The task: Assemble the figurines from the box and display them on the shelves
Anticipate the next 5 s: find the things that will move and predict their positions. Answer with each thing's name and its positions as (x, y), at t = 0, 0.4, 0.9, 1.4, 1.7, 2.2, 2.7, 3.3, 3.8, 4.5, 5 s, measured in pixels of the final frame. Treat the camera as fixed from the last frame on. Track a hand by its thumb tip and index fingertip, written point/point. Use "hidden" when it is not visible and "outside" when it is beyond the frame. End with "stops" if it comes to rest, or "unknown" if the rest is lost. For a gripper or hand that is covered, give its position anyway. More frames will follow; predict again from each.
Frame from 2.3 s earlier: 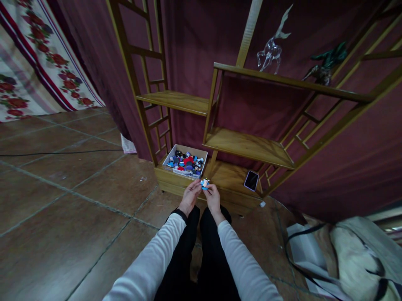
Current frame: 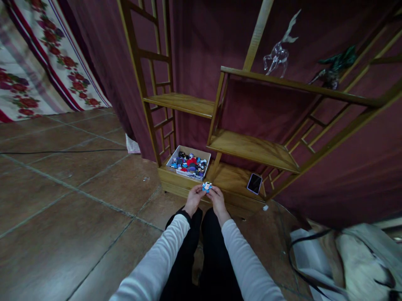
left hand: (207, 192)/(205, 186) (206, 192)/(204, 186) (208, 191)/(207, 185) (208, 190)/(205, 183) (206, 188)/(204, 183) (203, 188)/(203, 186) (202, 186)/(204, 188) (203, 187)/(204, 185) (209, 193)/(207, 183) (207, 190)/(206, 187) (205, 189)/(206, 187)

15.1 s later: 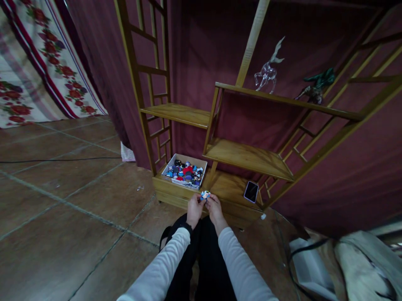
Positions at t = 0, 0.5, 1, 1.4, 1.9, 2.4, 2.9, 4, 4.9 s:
left hand: (204, 200)/(203, 198) (203, 202)/(201, 196) (201, 201)/(204, 195) (204, 203)/(205, 197) (203, 202)/(204, 195) (204, 205)/(210, 194) (203, 204)/(205, 191) (206, 202)/(203, 197) (203, 204)/(205, 199)

